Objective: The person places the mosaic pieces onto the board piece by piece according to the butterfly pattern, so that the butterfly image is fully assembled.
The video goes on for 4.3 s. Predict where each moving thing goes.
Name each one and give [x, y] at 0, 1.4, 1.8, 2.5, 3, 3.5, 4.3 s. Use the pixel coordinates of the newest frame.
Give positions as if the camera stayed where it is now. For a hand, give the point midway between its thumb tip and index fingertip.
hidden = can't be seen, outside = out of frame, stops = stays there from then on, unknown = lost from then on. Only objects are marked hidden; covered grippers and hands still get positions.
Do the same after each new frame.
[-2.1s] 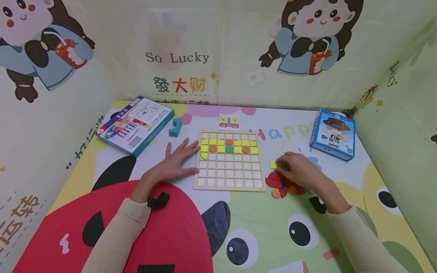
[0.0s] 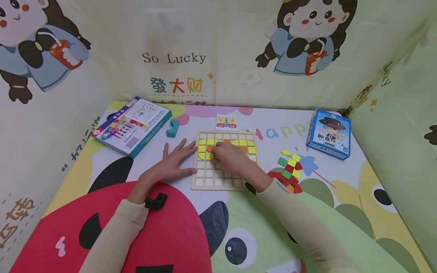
yellow square tile: [296, 158] [295, 158] [294, 154] [295, 153] [287, 151] [238, 152] [219, 156]
right hand: [211, 160] [298, 160] [297, 156] [299, 159] [290, 156] [242, 157] [220, 161]

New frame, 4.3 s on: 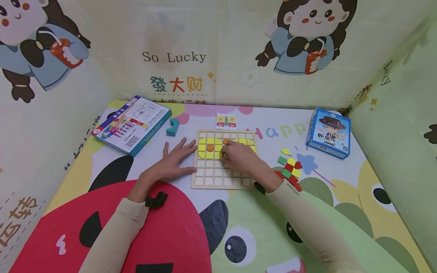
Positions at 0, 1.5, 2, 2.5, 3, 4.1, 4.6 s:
green square tile: [282, 161] [281, 160] [276, 157] [241, 152] [228, 155] stops
right hand: [220, 160] [284, 167] [279, 162] [244, 157] [230, 159] [245, 155] [291, 159]

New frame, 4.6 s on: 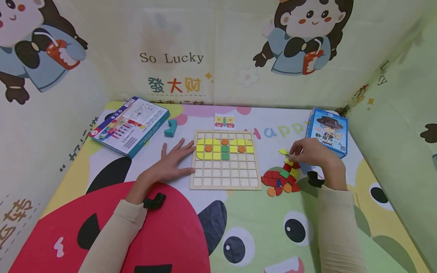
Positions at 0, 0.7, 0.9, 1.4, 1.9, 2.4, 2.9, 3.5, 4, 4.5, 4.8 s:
yellow square tile: [290, 162] [287, 156] [287, 155] [265, 147] [235, 155] stops
right hand: [289, 159] [290, 160] [290, 159] [267, 152] [237, 159] [235, 159] [244, 154] [280, 154] [298, 177] [299, 180] [296, 176]

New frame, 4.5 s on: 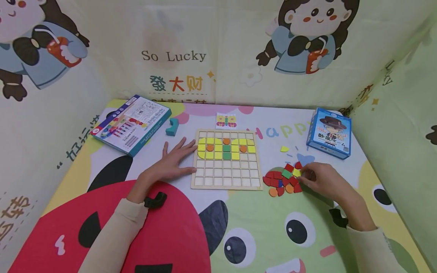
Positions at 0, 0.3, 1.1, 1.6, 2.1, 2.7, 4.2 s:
yellow square tile: [296, 172] [294, 169] [248, 157] [243, 156] stops
yellow quarter-circle tile: [285, 149] [285, 149] [285, 149] [285, 149] [285, 149] [284, 150] [253, 155]
right hand: [301, 180] [298, 176] [252, 161] [247, 160] [249, 157] [285, 149] [254, 158]

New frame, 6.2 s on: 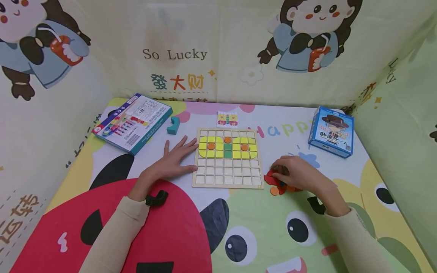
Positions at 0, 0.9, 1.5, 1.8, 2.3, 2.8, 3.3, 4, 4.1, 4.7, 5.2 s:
red quarter-circle tile: [271, 173] [268, 169] [266, 166] [247, 162] [211, 162] [202, 162] stops
right hand: [273, 176] [271, 173] [269, 171] [250, 167] [212, 166] [203, 165] [202, 165] [244, 168] [254, 168] [280, 175] [280, 177]

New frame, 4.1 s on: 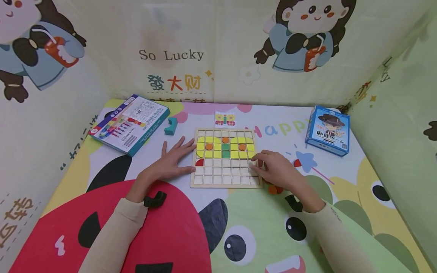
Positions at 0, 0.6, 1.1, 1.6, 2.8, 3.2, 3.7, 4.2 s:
red square tile: hidden [275, 172] [275, 170] [275, 168] [211, 163] [208, 162] stops
right hand: [251, 168] [278, 174] [278, 176] [278, 174] [212, 168] [209, 166] [218, 165] [262, 165]

